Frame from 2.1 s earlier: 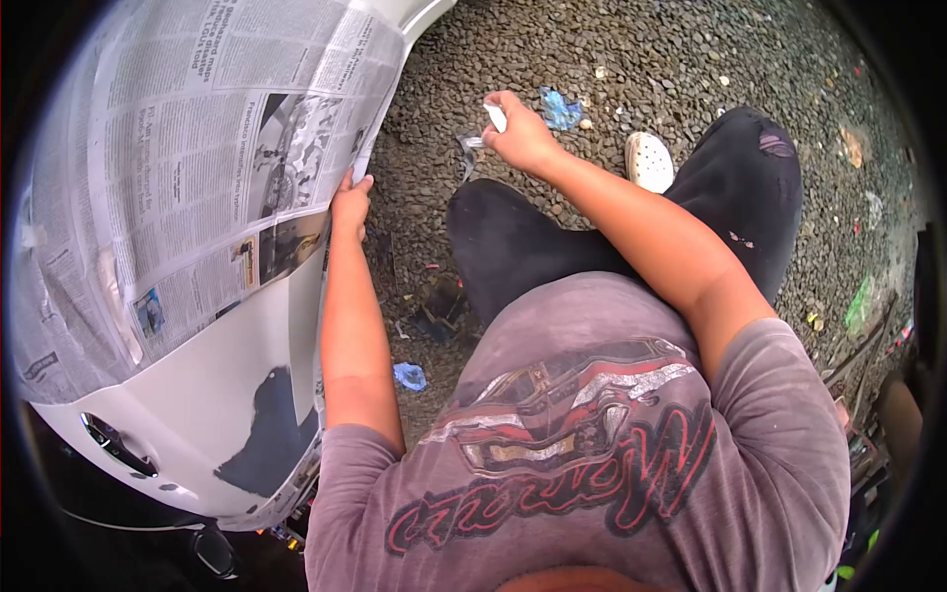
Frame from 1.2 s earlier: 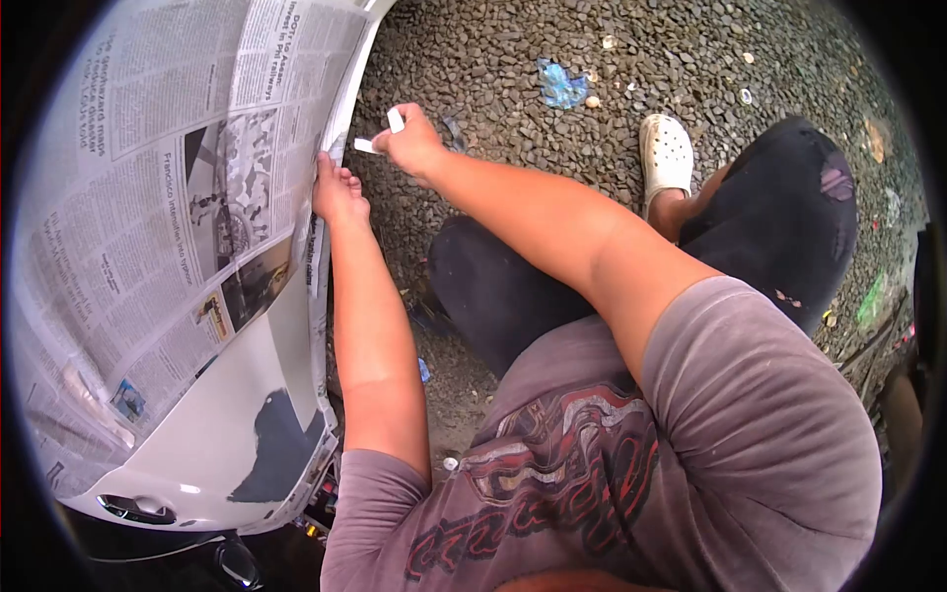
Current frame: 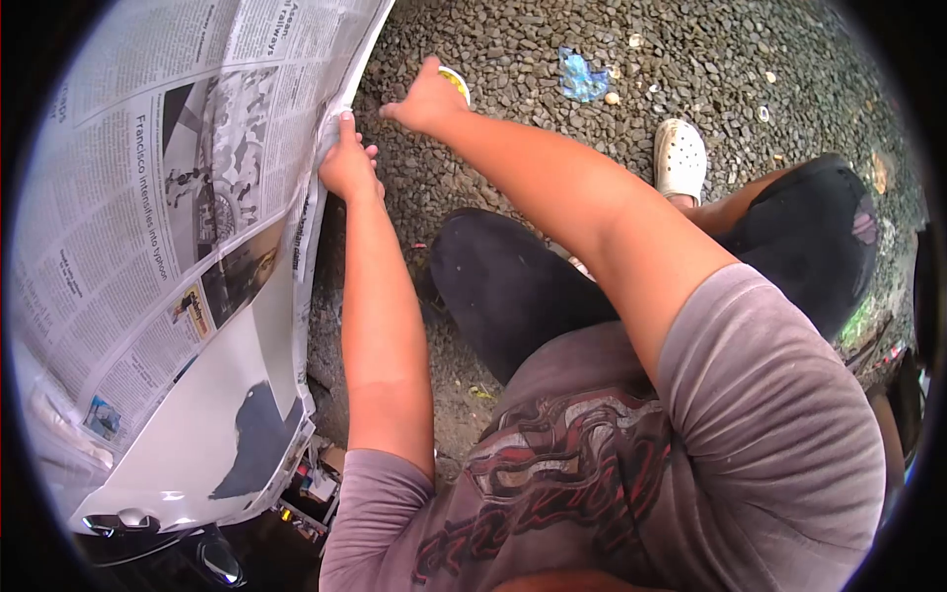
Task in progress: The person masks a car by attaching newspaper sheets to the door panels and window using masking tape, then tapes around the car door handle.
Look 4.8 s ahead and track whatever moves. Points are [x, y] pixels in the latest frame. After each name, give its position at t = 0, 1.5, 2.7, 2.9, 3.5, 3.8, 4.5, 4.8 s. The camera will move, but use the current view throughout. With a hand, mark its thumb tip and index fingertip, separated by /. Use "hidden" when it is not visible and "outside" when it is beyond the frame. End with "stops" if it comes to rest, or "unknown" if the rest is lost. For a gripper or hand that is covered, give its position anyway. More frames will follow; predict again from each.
roll of masking tape: [453, 87] [496, 216] [549, 173] [544, 173] [539, 183] [490, 199] [407, 252] [376, 236]
newspaper sheets: [141, 200] hidden hidden hidden [249, 51] stops
long strip of masking tape: hidden hidden hidden hidden hidden hidden [376, 286] [350, 275]
left hand: [344, 113]/[362, 137] [390, 233]/[390, 232] [309, 242]/[308, 240] [306, 240]/[306, 239] [307, 247]/[316, 265] [323, 267]/[324, 266] [363, 310]/[363, 309] [340, 304]/[339, 300]
right hand: [383, 115]/[435, 69] [445, 192]/[457, 192] [515, 141]/[522, 146] [506, 141]/[515, 146] [503, 154]/[512, 154] [479, 195]/[470, 182] [397, 261]/[398, 242] [364, 246]/[373, 228]

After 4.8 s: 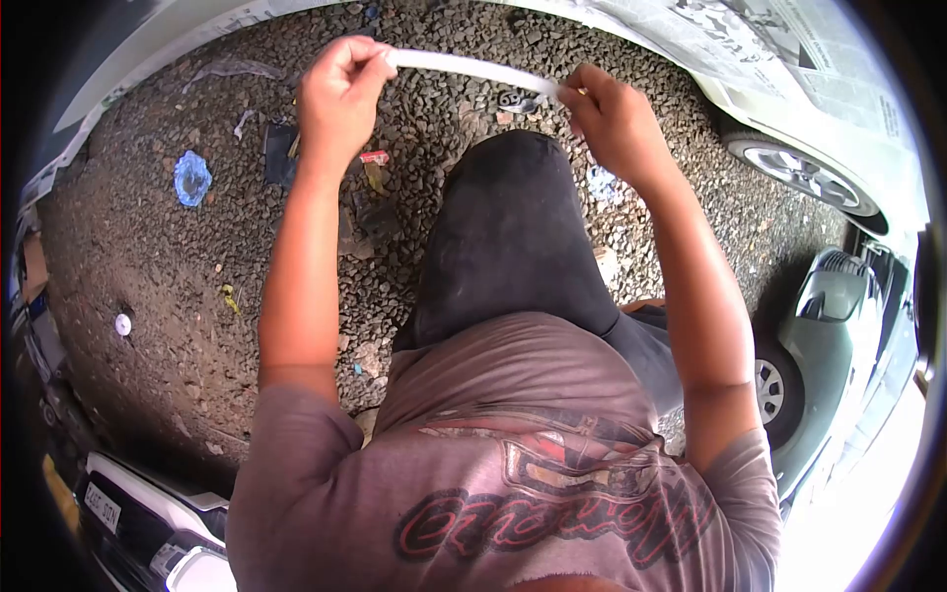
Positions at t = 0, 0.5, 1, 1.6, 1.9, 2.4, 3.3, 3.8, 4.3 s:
roll of masking tape: [574, 104] [618, 132] [449, 54] [449, 43] hidden hidden hidden hidden [521, 77]
long strip of masking tape: [473, 67] [336, 39] [375, 77] [368, 56] hidden hidden hidden hidden hidden
left hand: [386, 58]/[386, 54] [304, 69]/[305, 63] [340, 80]/[339, 70] [305, 51]/[305, 44] outside outside outside [442, 4]/[427, 1] [501, 60]/[507, 53]
right hand: [563, 92]/[567, 94] [610, 91]/[611, 103] [427, 93]/[428, 42] [432, 69]/[442, 40] [488, 15]/outside outside outside/[564, 3] [525, 11]/[578, 22] [516, 84]/[511, 52]

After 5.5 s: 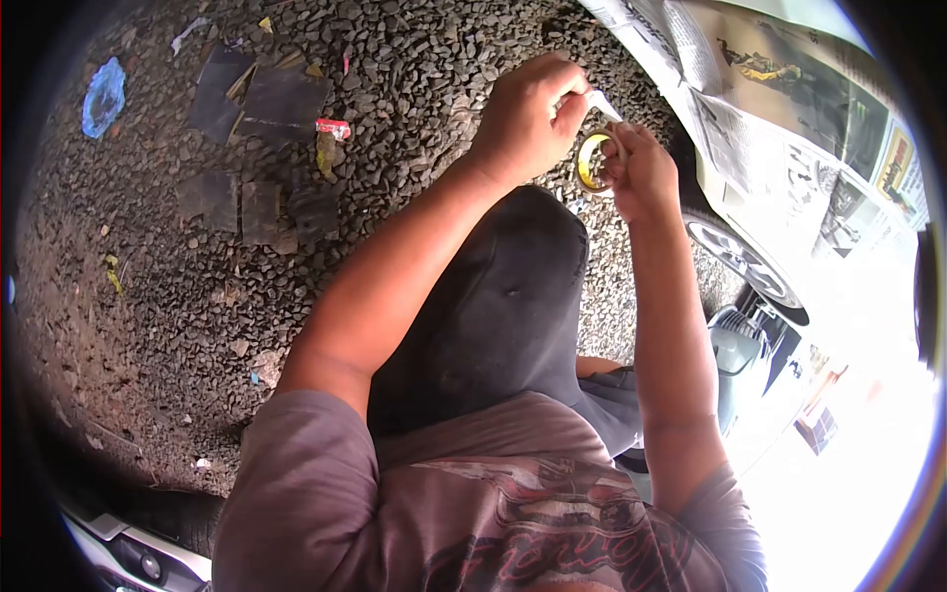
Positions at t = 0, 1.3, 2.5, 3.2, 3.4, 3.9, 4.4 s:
roll of masking tape: [599, 161] [624, 92] [620, 84] stops
left hand: [585, 92]/[578, 92] outside outside outside outside outside outside
right hand: [619, 125]/[609, 128] [637, 60]/[667, 72] [646, 39]/[675, 64] [644, 35]/[656, 55] [644, 35]/[656, 54] [645, 35]/[660, 61] [647, 36]/[655, 54]

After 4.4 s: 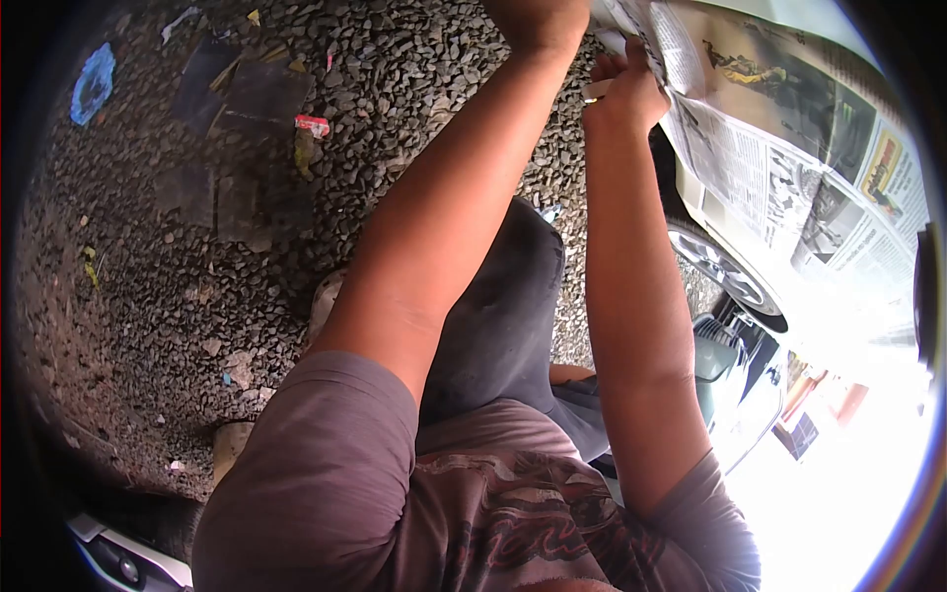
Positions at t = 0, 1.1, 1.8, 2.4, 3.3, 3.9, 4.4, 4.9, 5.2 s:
roll of masking tape: [598, 90] [598, 89] [598, 91] [600, 92] [600, 94] [600, 90] [601, 96] [597, 147] [602, 197]
left hand: outside outside outside outside outside [601, 2]/outside [603, 12]/[604, 5] [610, 27]/[614, 20] [619, 56]/[623, 44]
right hand: [632, 41]/[639, 60] [628, 35]/[637, 52] [632, 38]/[637, 57] [628, 37]/[634, 52] [630, 42]/[641, 63] [633, 37]/[643, 64] [635, 41]/[638, 49] [617, 99]/[625, 113] [622, 156]/[632, 166]

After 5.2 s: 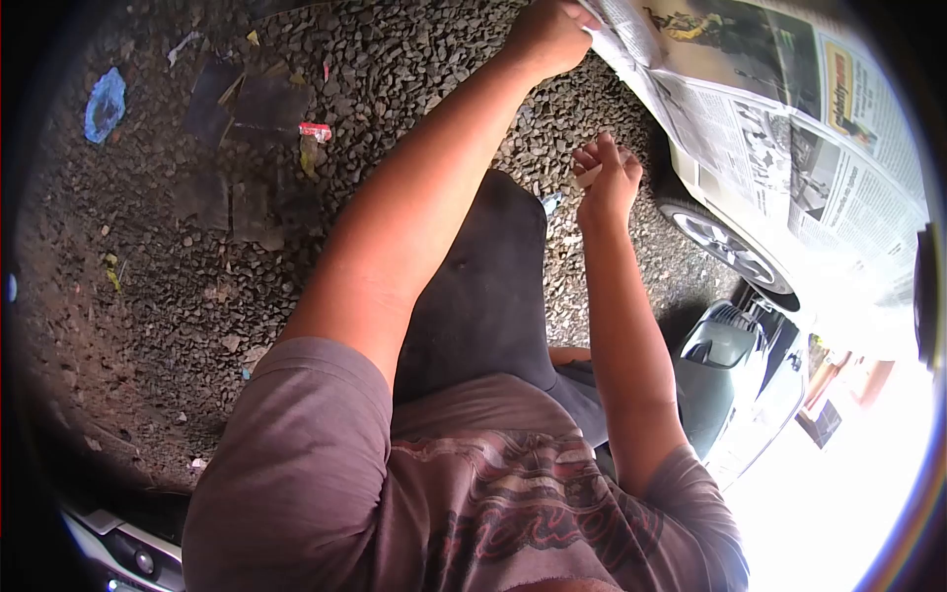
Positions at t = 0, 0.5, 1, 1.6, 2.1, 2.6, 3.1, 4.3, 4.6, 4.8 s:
roll of masking tape: [589, 176] [630, 248] [641, 255] [633, 268] [633, 261] [603, 273] [609, 275] [711, 279] [734, 297] [733, 297]
short piece of masking tape: hidden hidden hidden [631, 255] [697, 202] [850, 151] [863, 151] hidden hidden hidden
small piece of masking tape: hidden hidden hidden hidden hidden hidden hidden [710, 307] [722, 322] [720, 320]
left hand: [586, 39]/[590, 27] [585, 89]/[592, 70] [628, 254]/[622, 240] [636, 255]/[628, 248] [691, 204]/[694, 193] [795, 179]/[863, 164] [813, 175]/[876, 163] [713, 342]/[733, 323] stops
right hand: [602, 134]/[617, 145] [642, 237]/[643, 223] [633, 274]/[655, 226] [630, 257]/[627, 262] [658, 243]/[661, 240] [632, 253]/[630, 248] [634, 252]/[632, 249] [683, 298]/[683, 296] [707, 316]/[708, 312] [704, 316]/[704, 315]

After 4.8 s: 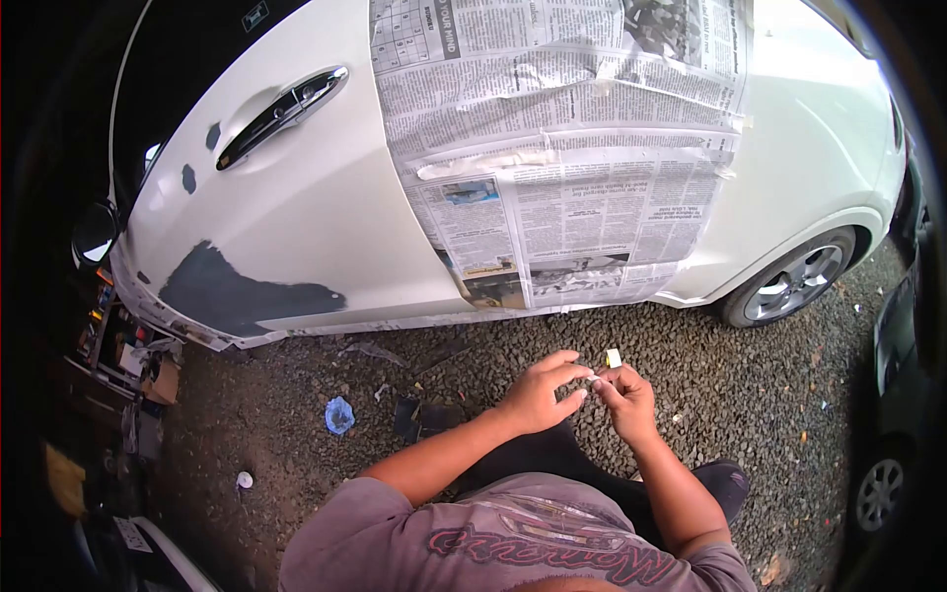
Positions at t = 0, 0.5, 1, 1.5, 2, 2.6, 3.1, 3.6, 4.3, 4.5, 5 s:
roll of masking tape: [613, 360] [643, 352] [642, 356] [660, 356] [677, 351] [692, 337] [749, 234] hidden outside outside outside
newspaper sheets: [559, 155] [559, 155] [568, 128] [598, 133] [581, 121] [576, 117] [572, 115] [582, 14] outside outside outside
small piece of masking tape: [593, 379] [623, 360] [618, 364] [631, 363] [650, 353] [668, 337] [729, 253] outside hidden hidden hidden
left hand: [581, 396]/[588, 370] [468, 224]/[430, 171] [483, 223]/[451, 169] [578, 156]/[586, 83] [594, 45]/outside outside outside outside outside stops
right hand: [595, 386]/[598, 385] [628, 366]/[627, 371] [624, 367]/[623, 374] [639, 368]/[637, 374] [656, 357]/[654, 365] [674, 342]/[672, 348] [730, 251]/[730, 264] outside outside outside outside

